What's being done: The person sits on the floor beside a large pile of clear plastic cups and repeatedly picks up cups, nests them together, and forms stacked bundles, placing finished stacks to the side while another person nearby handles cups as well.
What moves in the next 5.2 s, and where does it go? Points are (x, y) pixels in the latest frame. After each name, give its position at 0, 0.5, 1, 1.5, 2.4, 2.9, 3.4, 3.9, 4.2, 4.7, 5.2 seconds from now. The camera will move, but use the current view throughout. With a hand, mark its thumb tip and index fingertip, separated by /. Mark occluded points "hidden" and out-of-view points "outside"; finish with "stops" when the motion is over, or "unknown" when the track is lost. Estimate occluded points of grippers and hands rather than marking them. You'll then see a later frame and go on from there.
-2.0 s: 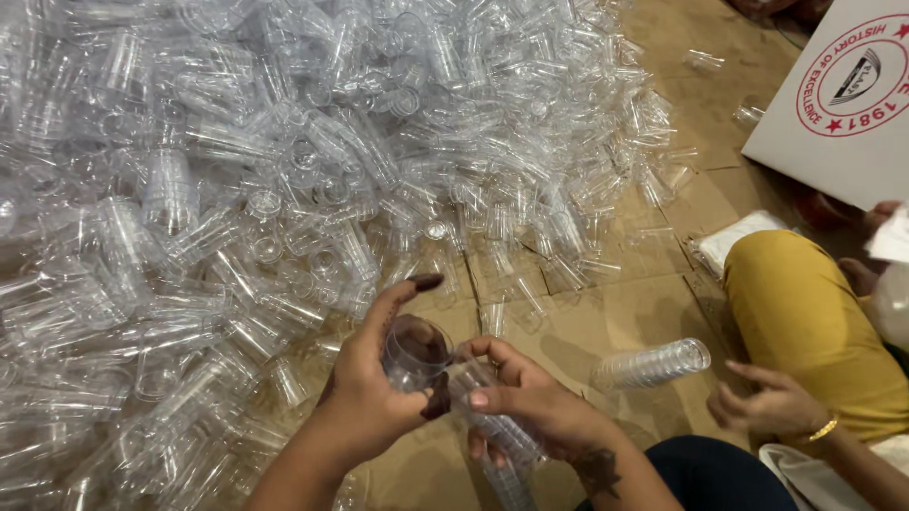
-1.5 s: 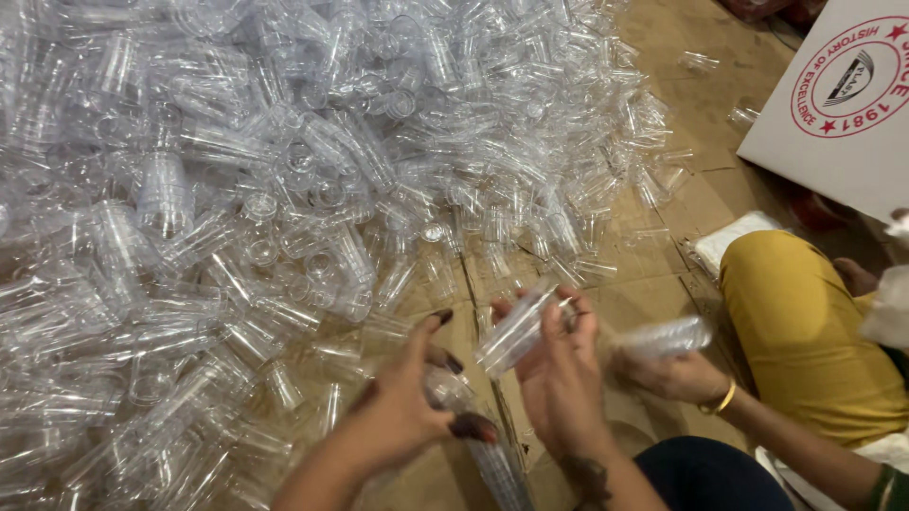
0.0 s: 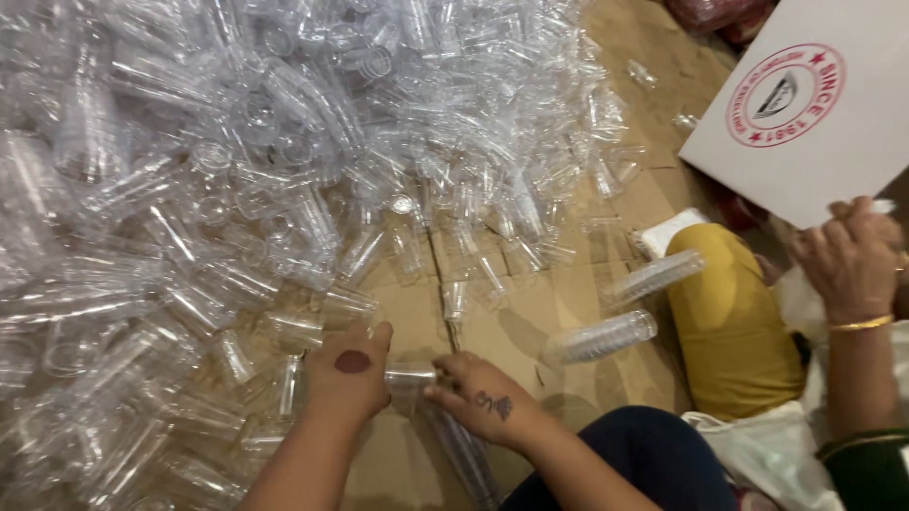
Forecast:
stack of clear plastic cups: (395, 380) (372, 368) (393, 369) (369, 373) (389, 308) (390, 320) (340, 291) (346, 310) (340, 308) (330, 287) (357, 293)
clear plastic cup: hidden hidden hidden hidden hidden hidden hidden (416, 292) (413, 288) (435, 294) (427, 285)
left hand: (368, 375)/(376, 349) (377, 387)/(366, 336) (421, 378)/(375, 356) (408, 391)/(372, 373) (405, 320)/(364, 284) (421, 314)/(368, 278) (372, 295)/(327, 267) (393, 260)/(337, 231) (388, 278)/(330, 229) (372, 248)/(313, 209) (414, 273)/(357, 229)
right hand: (433, 394)/(439, 362) (429, 351)/(429, 311) (442, 313)/(437, 280) (338, 327)/(337, 267) (412, 253)/(418, 239) (406, 254)/(398, 252) (318, 247)/(331, 198) (419, 297)/(408, 263) (409, 304)/(409, 259) (399, 313)/(417, 256) (407, 306)/(428, 232)

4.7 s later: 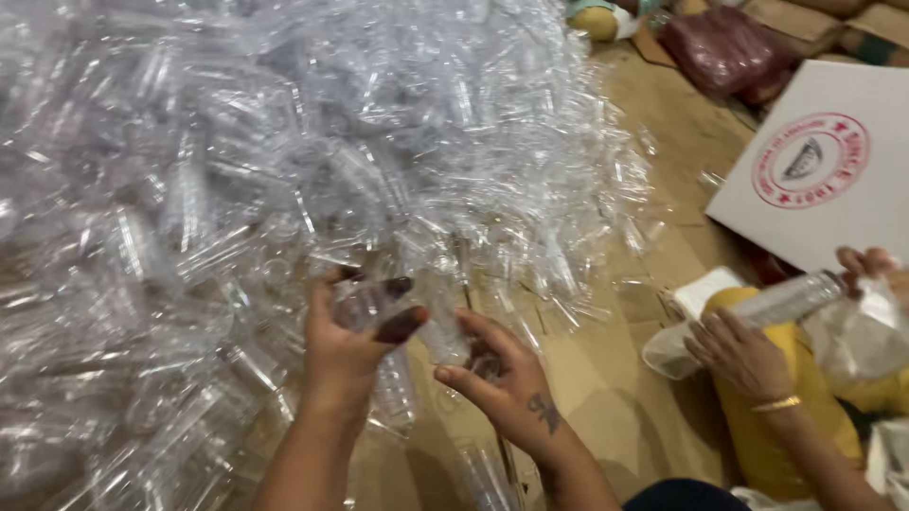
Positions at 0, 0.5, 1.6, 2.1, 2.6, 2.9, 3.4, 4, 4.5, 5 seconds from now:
stack of clear plastic cups: (381, 348) (398, 357) (457, 372) (483, 418) (494, 437) (467, 414) (452, 412) (558, 409) (660, 384) (661, 385)
stack of clear plastic cups: hidden hidden hidden hidden hidden hidden hidden hidden (409, 418) (458, 374)
clear plastic cup: (476, 355) (471, 347) (526, 501) (501, 444) hidden hidden hidden hidden hidden hidden
left hand: (422, 311)/(367, 272) (461, 337)/(406, 291) (424, 382)/(416, 324) (491, 443)/(487, 380) (484, 411)/(484, 381) (437, 403)/(451, 381) (435, 392)/(445, 378) (455, 418)/(429, 354) (410, 435)/(394, 402) (456, 387)/(436, 340)
right hand: (442, 373)/(458, 315) (451, 368)/(471, 295) outside/(506, 452) (484, 457)/(475, 371) (571, 350)/(549, 347) (521, 350)/(501, 338) (540, 340)/(528, 331) (572, 440)/(520, 358) (604, 398)/(589, 372) (481, 335)/(480, 321)

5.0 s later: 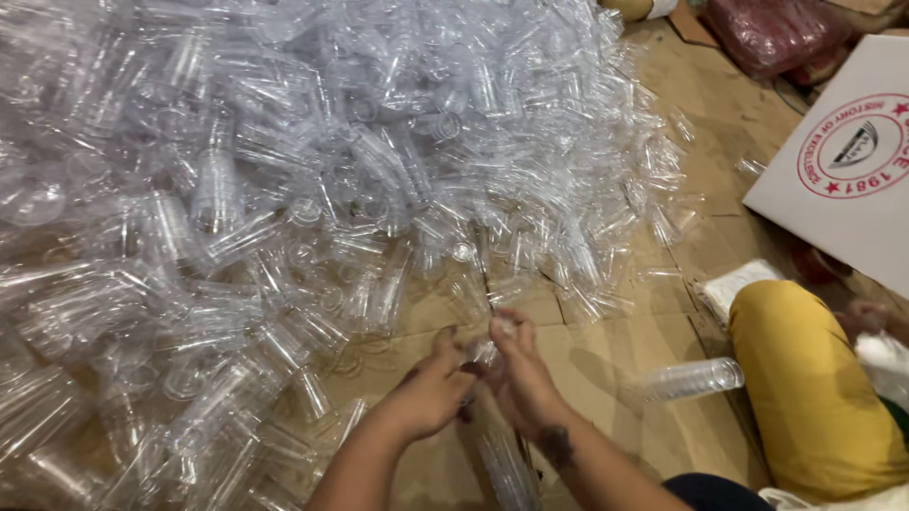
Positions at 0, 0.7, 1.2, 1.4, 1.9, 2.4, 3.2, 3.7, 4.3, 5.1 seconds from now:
stack of clear plastic cups: (476, 362) (424, 338) (457, 337) (455, 335) (458, 340) (437, 359) (454, 343) (424, 337) (503, 356) (655, 402)
left hand: (473, 374)/(455, 328) (465, 327)/(431, 306) (475, 351)/(455, 318) (466, 348)/(444, 318) (473, 355)/(452, 322) (467, 363)/(441, 338) (479, 361)/(443, 302) (468, 346)/(420, 306) (530, 388)/(510, 318) (490, 401)/(447, 370)
right hand: (500, 324)/(499, 310) (439, 310)/(436, 288) (521, 285)/(507, 273) (474, 301)/(468, 265) (514, 304)/(505, 314) (535, 313)/(532, 290) (471, 318)/(459, 314) (447, 266)/(448, 261) (529, 314)/(515, 317) (593, 421)/(606, 377)

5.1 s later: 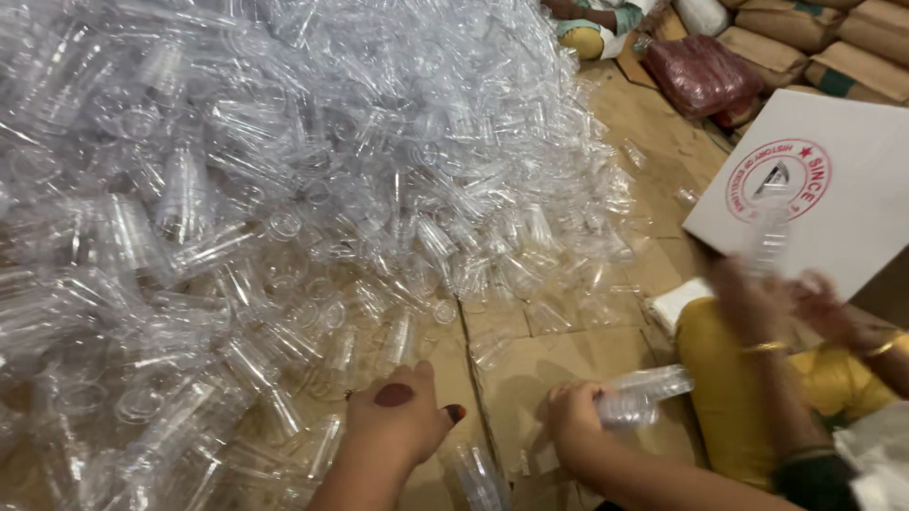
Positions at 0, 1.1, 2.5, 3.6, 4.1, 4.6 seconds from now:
stack of clear plastic cups: (614, 410) (613, 389) stops
stack of clear plastic cups: hidden (394, 361) (426, 365) (439, 363) (417, 364) (418, 374)
left hand: (462, 413)/(418, 384) (396, 380)/(386, 331) (453, 382)/(415, 338) (446, 391)/(426, 335) (438, 379)/(400, 347) (438, 396)/(400, 358)
right hand: (556, 433)/(567, 389) (486, 373)/(476, 367) (518, 311)/(503, 274) (476, 325)/(461, 334) (500, 271)/(506, 273) (498, 283)/(491, 281)

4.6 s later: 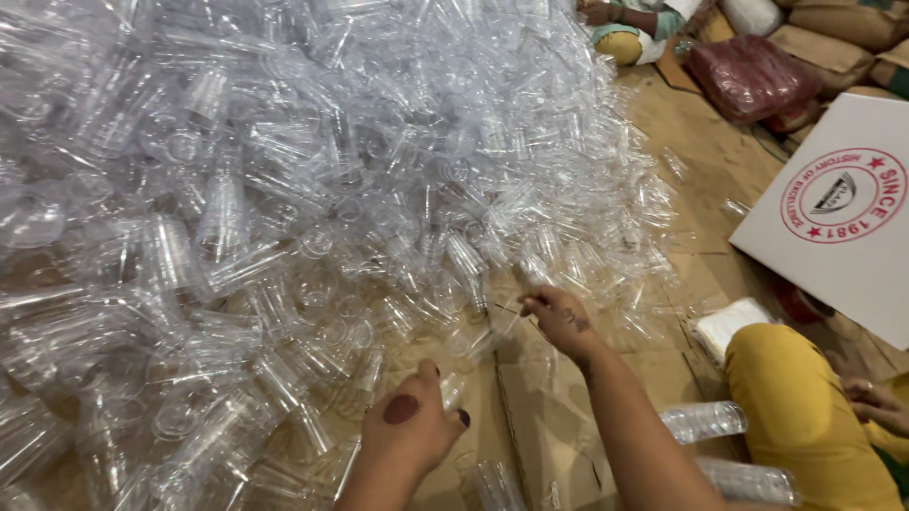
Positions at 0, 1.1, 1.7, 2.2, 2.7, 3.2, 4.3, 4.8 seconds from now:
stack of clear plastic cups: (446, 395) (462, 391) (451, 385) (453, 419) (419, 367) (437, 424) (444, 420) (435, 426)
left hand: (465, 418)/(427, 377) (468, 428)/(436, 360) (474, 386)/(451, 362) (480, 386)/(487, 376) (446, 353)/(407, 340) (455, 343)/(456, 373) (456, 372)/(453, 346) (443, 348)/(458, 346)
right hand: (529, 299)/(522, 296) (489, 364)/(470, 356) (507, 337)/(495, 332) (523, 384)/(507, 368) (486, 446)/(495, 455) (583, 365)/(571, 376) (488, 316)/(475, 329) (533, 280)/(522, 285)

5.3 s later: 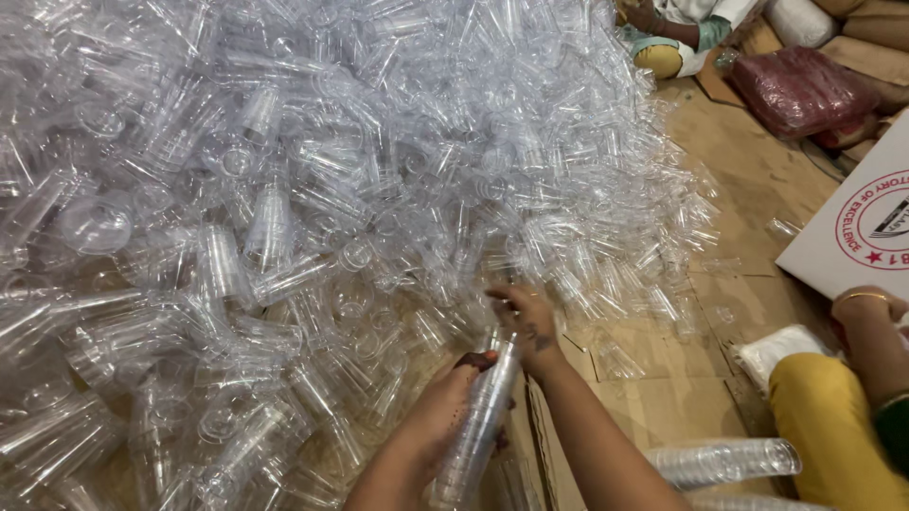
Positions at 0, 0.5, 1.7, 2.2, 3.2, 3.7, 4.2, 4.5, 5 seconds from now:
stack of clear plastic cups: (476, 423) (499, 443) (692, 472) (707, 471) stops
short stack of clear plastic cups: hidden hidden hidden hidden (465, 415) (482, 403) (481, 405) (486, 410) (468, 380)
left hand: (486, 355)/(503, 368) (509, 384)/(534, 382) (501, 457)/(467, 419) (509, 424)/(467, 393) (500, 421)/(448, 372) (505, 426)/(465, 373) (472, 372)/(485, 368) (477, 371)/(493, 361) (475, 366)/(463, 346)
right hand: (492, 299)/(488, 286) (548, 334)/(533, 307) outside/(617, 453) (530, 333)/(549, 311) (518, 340)/(543, 313) (506, 365)/(476, 367) (529, 310)/(520, 334) (525, 340)/(500, 378) (520, 356)/(513, 366)

